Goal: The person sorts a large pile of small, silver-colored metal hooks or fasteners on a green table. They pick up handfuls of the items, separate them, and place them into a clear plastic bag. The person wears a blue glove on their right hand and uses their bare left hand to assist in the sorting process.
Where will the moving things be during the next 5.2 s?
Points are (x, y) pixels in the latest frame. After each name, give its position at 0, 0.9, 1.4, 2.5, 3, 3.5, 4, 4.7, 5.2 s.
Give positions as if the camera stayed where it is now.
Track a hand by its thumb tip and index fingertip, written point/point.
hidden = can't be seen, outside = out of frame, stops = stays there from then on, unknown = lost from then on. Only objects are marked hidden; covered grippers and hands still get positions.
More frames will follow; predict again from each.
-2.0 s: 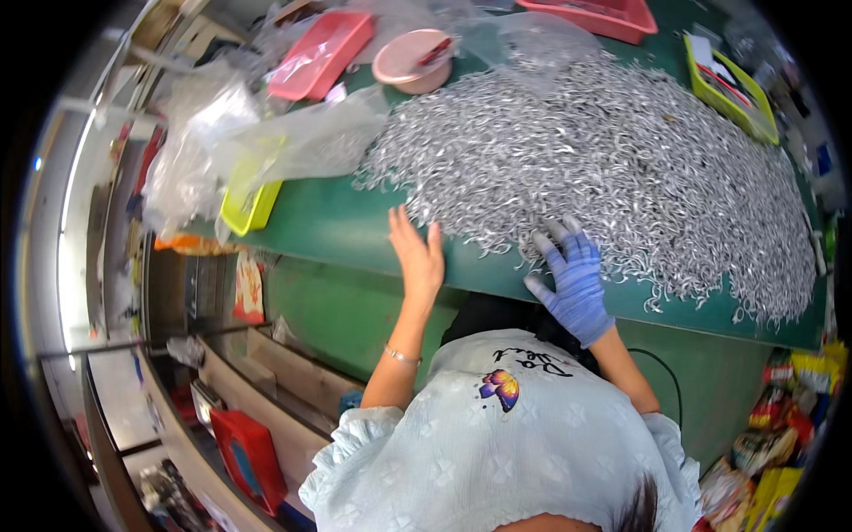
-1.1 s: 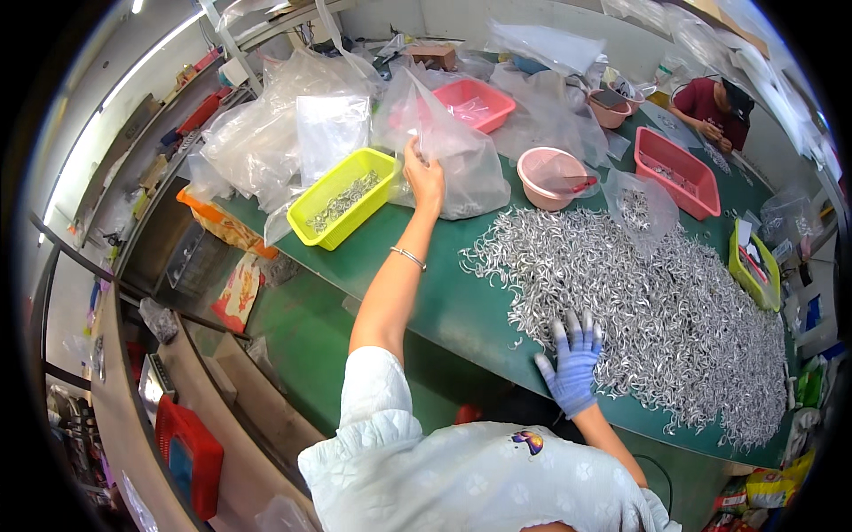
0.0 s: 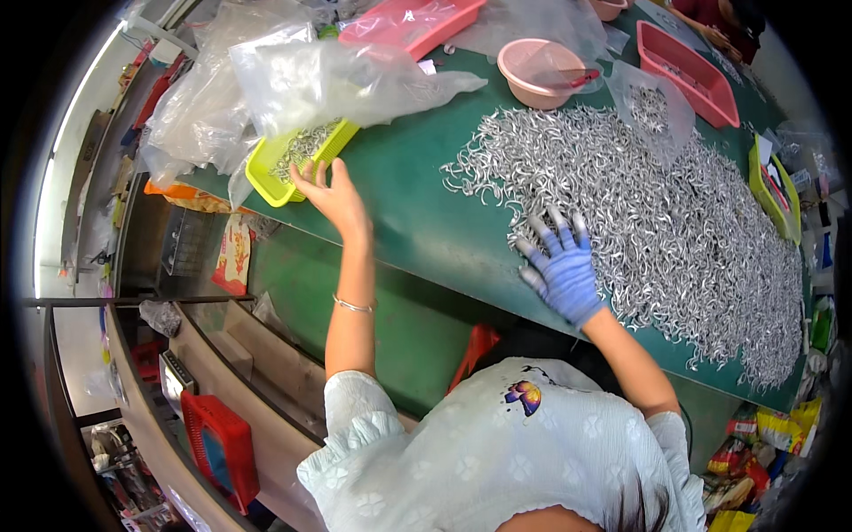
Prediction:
large crumpled translucent plastic bag: (349, 82) (357, 44) stops
translucent plastic bag with a few metal parts: (539, 20) (539, 20) (539, 20) (540, 2) outside outside (516, 10) (604, 25) (604, 25)
left hand: (335, 161)/(296, 163) (548, 175)/(523, 154) (494, 128)/(478, 116) outside outside outside outside unknown
right hand: (527, 268)/(524, 240) (564, 252)/(562, 227) (560, 260)/(559, 232) (693, 261)/(681, 251) (677, 263)/(670, 252) (672, 268)/(665, 258) (659, 267)/(655, 255) (676, 277)/(675, 262) unknown

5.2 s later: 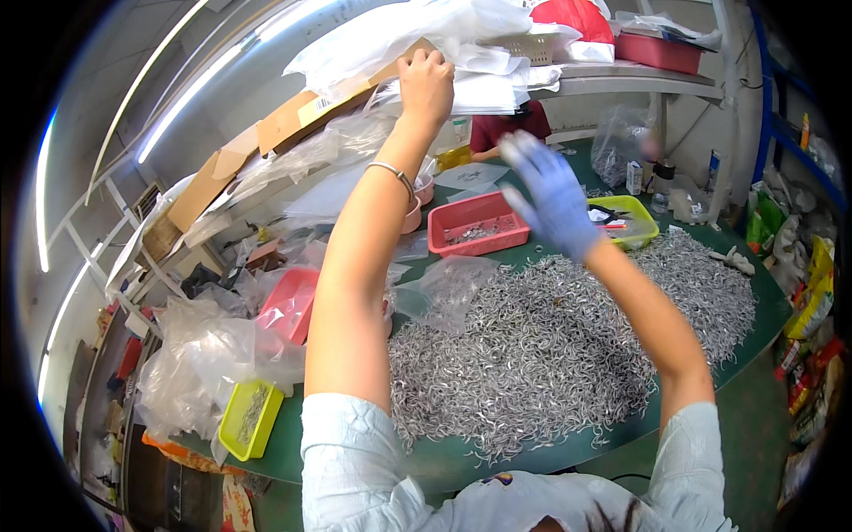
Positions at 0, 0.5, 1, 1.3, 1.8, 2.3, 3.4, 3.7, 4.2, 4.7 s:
flat clear plastic bag: (466, 80) (466, 80) (469, 79) (476, 68) (381, 135) (334, 417) (348, 474) (349, 477) (298, 451) (324, 448)
left hand: (448, 70)/(450, 71) (445, 58)/(449, 55) (448, 87)/(455, 83) (447, 56)/(452, 53) (247, 165)/(251, 163) (236, 388)/(241, 382) (290, 487)/(315, 471) (306, 495)/(315, 488) (299, 498)/(283, 502) (282, 466)/(290, 482)
right hand: (513, 188)/(511, 149) (479, 105)/(477, 92) (493, 79)/(494, 62) (480, 88)/(505, 62) (457, 183)/(478, 125) (394, 436)/(379, 429) (392, 499)/(394, 499) (394, 495)/(400, 489) (349, 491)/(344, 475) (366, 468)/(369, 462)

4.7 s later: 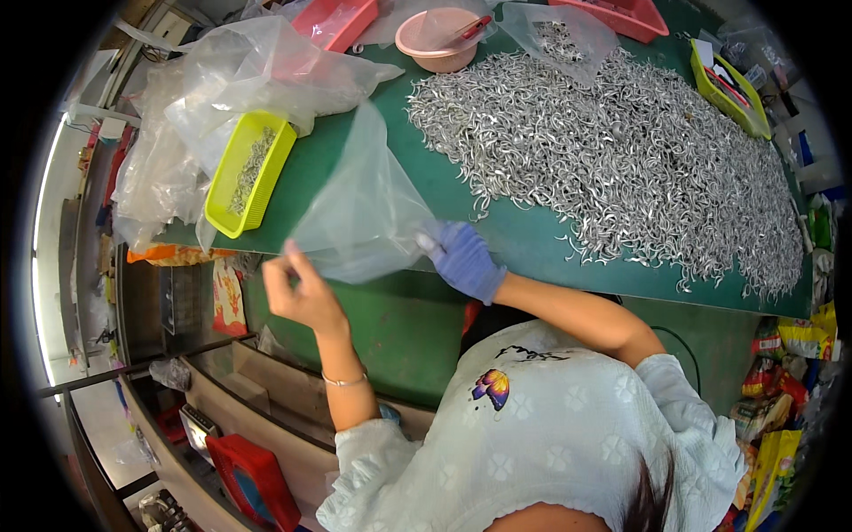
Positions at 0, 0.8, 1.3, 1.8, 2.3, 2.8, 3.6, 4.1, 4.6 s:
flat clear plastic bag: (362, 206) (363, 188) (374, 190) stops
left hand: (290, 244)/(300, 268) (357, 214)/(337, 195) (425, 219)/(403, 180) (498, 245)/(502, 224) (510, 226)/(511, 214) (502, 239)/(500, 213) (492, 233)/(492, 224) (466, 227)/(469, 214) (497, 205)/(492, 196)
right hand: (413, 240)/(414, 232) (501, 212)/(479, 196) (544, 216)/(548, 188) (567, 234)/(566, 219) (549, 224)/(547, 196) (553, 238)/(554, 210) (528, 221)/(522, 187) (517, 224)/(508, 193) (539, 238)/(536, 210)

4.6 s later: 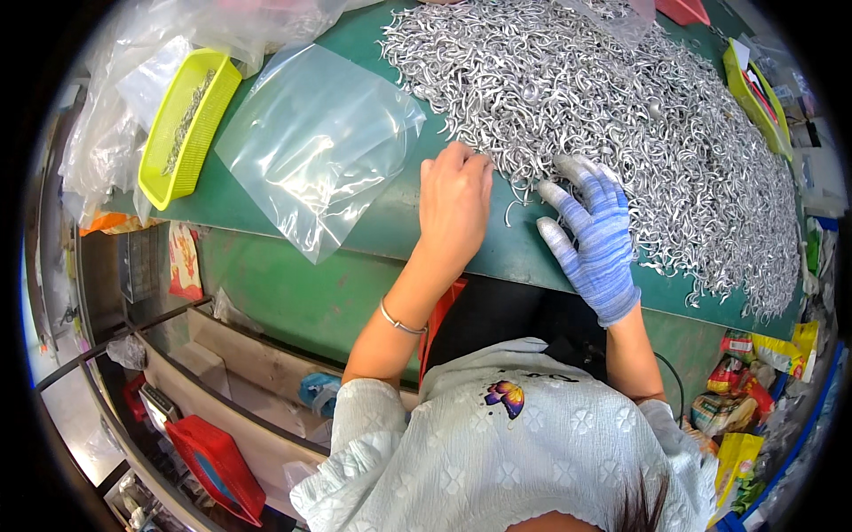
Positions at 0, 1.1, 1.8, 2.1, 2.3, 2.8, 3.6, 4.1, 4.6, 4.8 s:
handful of silver metal hooks: hidden hidden hidden hidden hidden hidden hidden (522, 259) (494, 299) (490, 297)
single silver metal hook: hidden (451, 189) (474, 191) (471, 205) (479, 222) (500, 266) (420, 159) stops
left hand: (491, 172)/(487, 159) (438, 201)/(453, 183) (482, 192)/(501, 181) (471, 205)/(492, 212) (486, 213)/(508, 229) (491, 219)/(530, 215) (453, 189)/(472, 147) (507, 235)/(531, 222) (476, 266)/(511, 267) (472, 263)/(508, 267)
right hand: (545, 224)/(547, 188) (540, 221)/(546, 186) (567, 228)/(573, 197) (565, 240)/(561, 219) (566, 239)/(570, 203) (547, 256)/(550, 233) (570, 213)/(572, 203) (547, 259)/(547, 242) (517, 285)/(522, 268) (508, 285)/(513, 243)

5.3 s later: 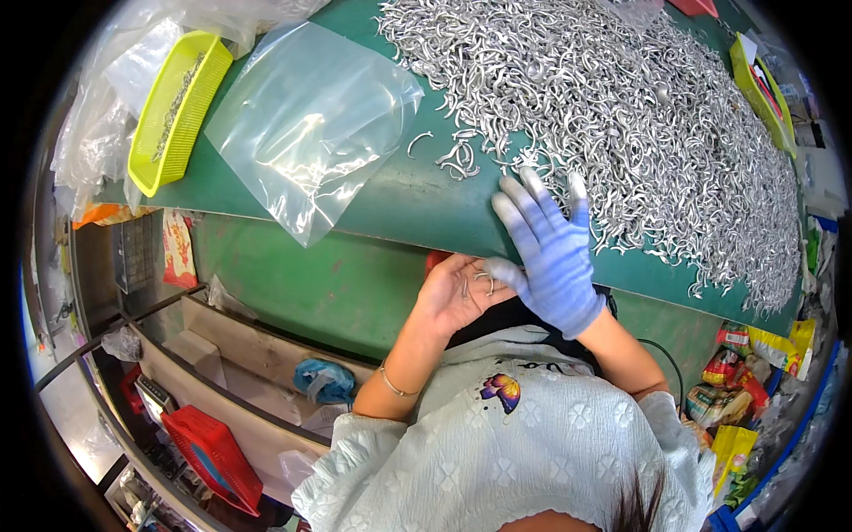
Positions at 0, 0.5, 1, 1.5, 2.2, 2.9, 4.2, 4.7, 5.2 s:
handful of silver metal hooks: (478, 283) (479, 283) (471, 275) (475, 275) (476, 274) (499, 286) (508, 273) (503, 201) (259, 137)
left hand: (463, 247)/(500, 254) (457, 244)/(500, 253) (460, 248)/(496, 256) (461, 247)/(506, 257) (466, 250)/(502, 250) (503, 259)/(534, 268) (527, 249)/(544, 245) (534, 183)/(531, 188) (233, 91)/(267, 71)
right hand: (483, 275)/(497, 208) (471, 271)/(484, 205) (477, 277)/(491, 209) (495, 296)/(500, 236) (495, 331)/(500, 276) (557, 249)/(562, 224) (608, 187)/(615, 173) (593, 205)/(602, 173) (599, 214)/(602, 188)

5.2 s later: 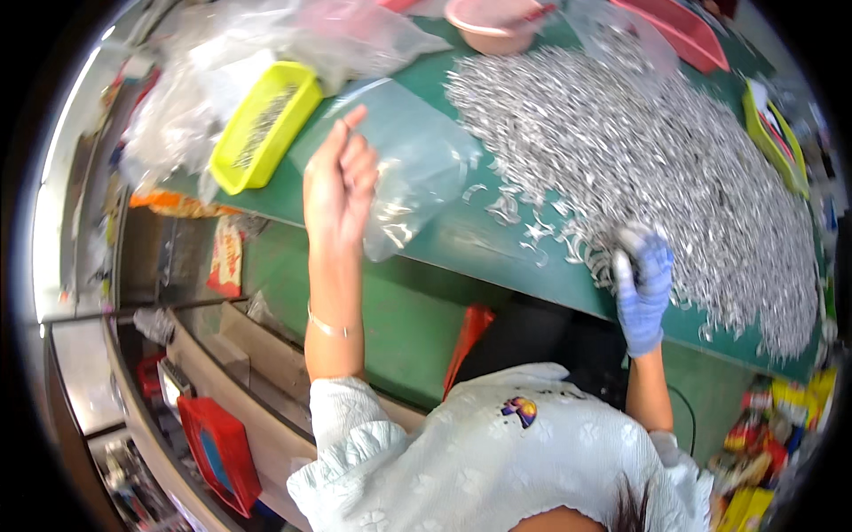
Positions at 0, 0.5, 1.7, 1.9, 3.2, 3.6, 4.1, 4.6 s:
handful of silver metal hooks: (351, 166) (520, 333) (540, 322) (535, 322) stops
left hand: (338, 125)/(363, 116) (529, 312)/(550, 314) (535, 299)/(564, 305) (535, 301)/(561, 303) (521, 291)/(557, 305) (525, 293)/(548, 297) (533, 298)/(555, 300) (522, 296)/(551, 298)
right hand: (612, 259)/(615, 236) (570, 304)/(580, 267) (554, 343)/(557, 313) (550, 317)/(562, 280) (544, 325)/(561, 276) (532, 364)/(537, 313) (554, 293)/(571, 253) (542, 347)/(550, 302)

